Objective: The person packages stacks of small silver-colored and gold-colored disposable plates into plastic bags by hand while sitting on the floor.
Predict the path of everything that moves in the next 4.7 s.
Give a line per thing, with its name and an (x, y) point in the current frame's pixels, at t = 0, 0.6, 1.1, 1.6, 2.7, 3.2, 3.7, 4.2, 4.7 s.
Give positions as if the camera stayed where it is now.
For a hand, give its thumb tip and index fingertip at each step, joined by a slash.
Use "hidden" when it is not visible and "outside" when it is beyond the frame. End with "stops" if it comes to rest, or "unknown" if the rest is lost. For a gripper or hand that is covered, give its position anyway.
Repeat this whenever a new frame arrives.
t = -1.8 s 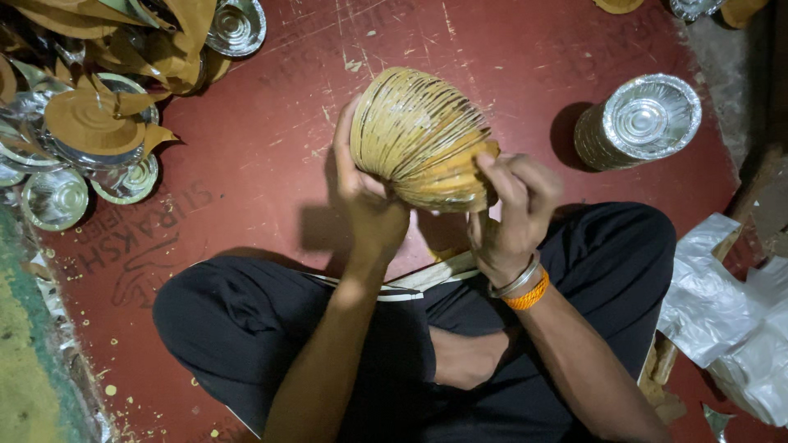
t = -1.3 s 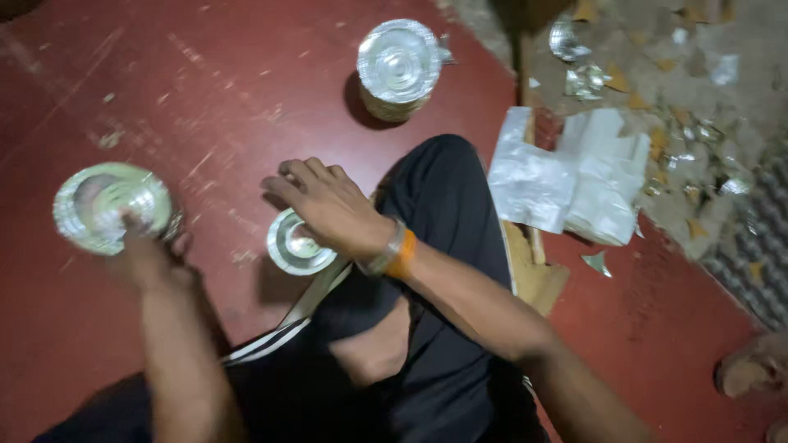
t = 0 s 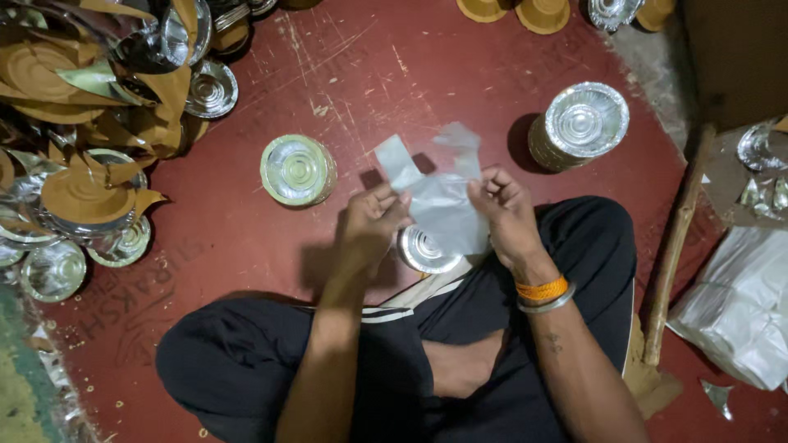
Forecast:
small stack of foil plates: (430, 247) (430, 247) (430, 247) (430, 247) (430, 247) (397, 197) (410, 199) (438, 238) (425, 232)
thin clear plastic bag: (425, 197) (413, 214) (410, 188) (407, 224) (450, 207) (430, 198) (422, 204) (438, 223) (423, 222)
loose bunch of white plastic bags: (448, 207) (468, 220) (678, 269) (665, 278) stops
left hand: (409, 194)/(418, 194) (395, 184)/(403, 197) (413, 183)/(425, 182) (399, 183)/(384, 193) (389, 192)/(398, 189) (361, 188)/(371, 173) (396, 203)/(385, 199) (432, 203)/(426, 200) (415, 189)/(406, 194)
right hand: (468, 188)/(469, 186) (492, 191)/(490, 191) (657, 255)/(712, 244) (419, 207)/(416, 203) (484, 165)/(475, 172) (444, 197)/(437, 167) (459, 201)/(462, 195) (440, 189)/(434, 191) (427, 204)/(422, 193)

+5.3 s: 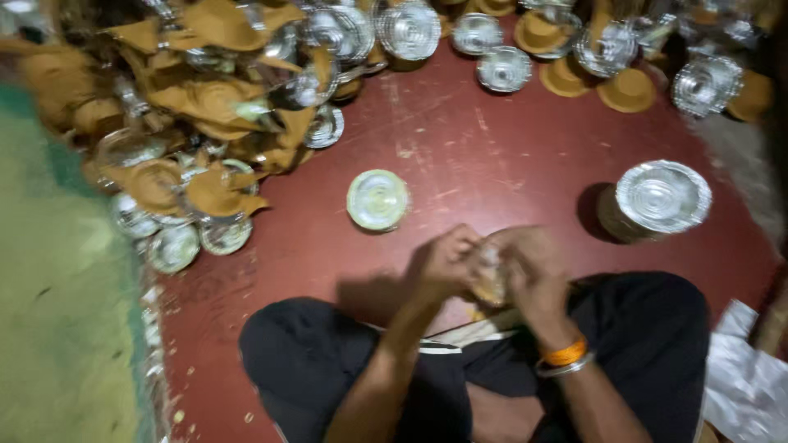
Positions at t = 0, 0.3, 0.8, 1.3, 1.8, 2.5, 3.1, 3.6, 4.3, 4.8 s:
stack of gold-rimmed foil plates: (377, 201) (377, 201) (377, 201) (408, 181) (423, 185) (503, 231) (486, 215) stops
small stack of foil plates: (490, 276) (487, 286) (513, 277) hidden hidden hidden hidden hidden hidden hidden
thin clear plastic bag: (489, 266) (490, 272) (509, 265) hidden hidden hidden hidden hidden hidden hidden
left hand: (477, 249)/(476, 247) (481, 246)/(482, 241) (499, 239)/(490, 239) (445, 193)/(438, 191) (522, 205)/(508, 200) (516, 265)/(475, 201) (493, 240)/(444, 187) (482, 243)/(443, 187) (483, 238)/(445, 186) (477, 238)/(447, 185)
right hand: (512, 257)/(501, 244) (492, 264)/(485, 248) (511, 241)/(507, 239) outside (656, 260)/(667, 235) (570, 250)/(572, 230) (555, 257)/(545, 233) (545, 258)/(543, 244) (540, 254)/(541, 228) (532, 248)/(544, 243)

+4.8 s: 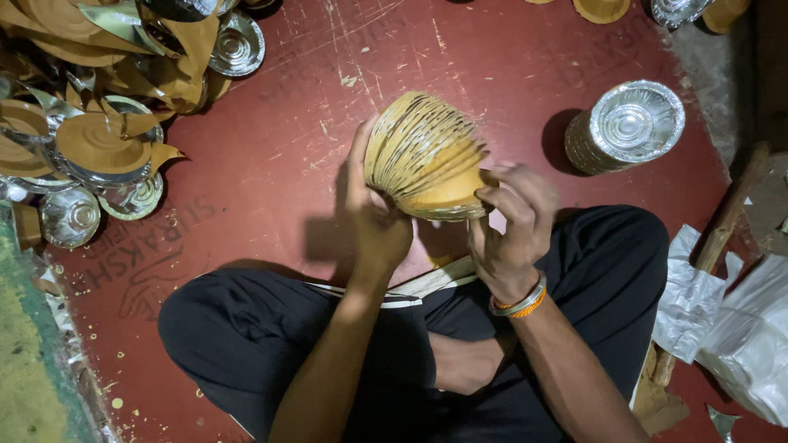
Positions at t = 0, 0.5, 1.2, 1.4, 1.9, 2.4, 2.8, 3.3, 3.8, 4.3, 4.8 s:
stack of gold-rimmed foil plates: (424, 156) (424, 156) (352, 158) stops
small stack of foil plates: hidden (444, 207) (454, 239) (454, 239) (454, 239) (454, 239) (454, 239) (454, 239) (454, 239) (454, 239) (443, 199)
thin clear plastic bag: hidden hidden hidden hidden (518, 272) (491, 217) (481, 212) (440, 210) (448, 242) (483, 199) (459, 195)
loose bunch of white plastic bags: (689, 299) (689, 299) (702, 282) (687, 282) (702, 260) (733, 281) (716, 296) stops
left hand: (413, 182)/(371, 119) (420, 204)/(387, 137) (429, 179)/(415, 140) (475, 206)/(471, 193) (501, 232)/(510, 223) (461, 194)/(470, 195) (468, 201)/(472, 189) (434, 175)/(435, 166) (436, 170)/(441, 185) (442, 184)/(433, 208) (397, 173)/(409, 163)
right hand: (473, 191)/(485, 186) (467, 196)/(474, 179) (673, 308)/(678, 308) (707, 287)/(705, 286) (541, 240)/(549, 231) (709, 295)/(719, 295) (523, 230)/(544, 178) (473, 192)/(469, 189) (472, 193)/(454, 196) (508, 181)/(507, 147) (488, 195)/(482, 159)

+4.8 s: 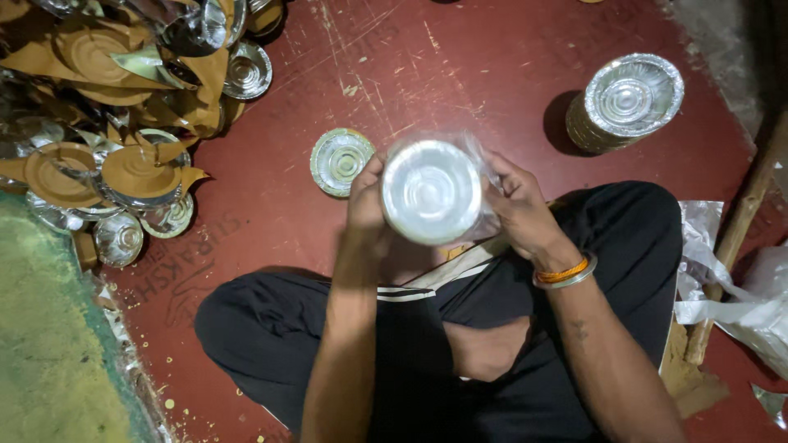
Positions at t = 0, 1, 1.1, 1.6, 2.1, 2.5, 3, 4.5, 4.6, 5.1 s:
stack of gold-rimmed foil plates: (342, 161) (342, 161) (342, 161) (342, 161) (342, 161) (342, 161) (342, 161) (462, 160) (461, 159) (419, 146)
small stack of foil plates: (431, 192) (465, 236) (461, 233) (450, 222) (426, 176) (441, 224) (443, 182) hidden hidden hidden
thin clear plastic bag: (449, 187) (466, 223) (463, 218) (450, 212) (428, 183) (442, 207) (442, 172) hidden hidden hidden
left hand: (389, 172)/(399, 161) (459, 192)/(453, 194) (467, 187)/(455, 185) (437, 174)/(430, 182) (419, 174)/(424, 182) (437, 175)/(431, 185) (413, 165)/(406, 178) (443, 178)/(404, 141) (467, 203)/(428, 137) (423, 176)/(385, 120)
right hand: (475, 184)/(466, 149) (469, 170)/(462, 169) (456, 186)/(450, 183) (456, 195)/(449, 186) (446, 225)/(438, 212) (440, 212)/(442, 204) (483, 168)/(482, 163) (486, 149)/(494, 125) (492, 147)/(498, 126) (485, 184)/(480, 162)

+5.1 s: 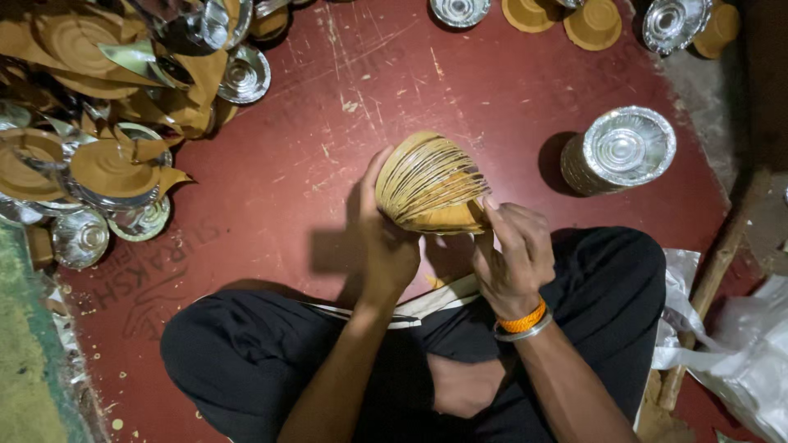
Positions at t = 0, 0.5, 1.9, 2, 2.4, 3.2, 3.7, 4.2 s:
stack of gold-rimmed foil plates: (431, 183) (425, 187) (426, 188) (427, 190) (426, 183) (365, 179) stops
small stack of foil plates: hidden hidden hidden hidden (436, 225) (457, 264) stops
thin clear plastic bag: hidden hidden hidden hidden hidden hidden (510, 199) (460, 230)
loose bunch of white plastic bags: (680, 314) (680, 314) (680, 314) (680, 314) (680, 314) (711, 320) (559, 256) (646, 221)
left hand: (425, 209)/(393, 151) (422, 204)/(382, 149) (419, 200)/(388, 148) (420, 198)/(387, 147) (419, 220)/(397, 166) (444, 201)/(437, 177) (453, 202)/(475, 187) (452, 190)/(457, 188)
right hand: (487, 223)/(487, 204) (472, 220)/(482, 215) (470, 215)/(477, 196) (468, 215)/(476, 204) (454, 223)/(462, 201) outside/(778, 348) (543, 200)/(542, 200) (693, 219)/(681, 227)

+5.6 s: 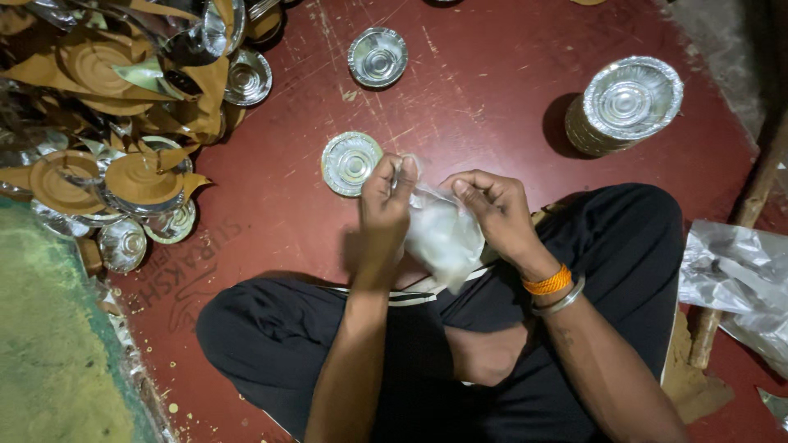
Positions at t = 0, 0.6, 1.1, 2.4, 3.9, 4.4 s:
small stack of foil plates: (448, 236) (448, 236) (448, 236) (443, 199) (444, 234) (441, 177)
thin clear plastic bag: (440, 234) (439, 212) (435, 215) (439, 194) (456, 207) (434, 185)
left hand: (412, 162)/(417, 178) (409, 163)/(416, 185) (419, 176)/(423, 173) (399, 172)/(410, 173) (444, 187)/(439, 187) (400, 168)/(393, 176)
right hand: (457, 184)/(443, 187) (458, 188)/(448, 188) (450, 196)/(448, 193) (463, 212)/(462, 159) (437, 219)/(432, 197) (480, 198)/(460, 191)

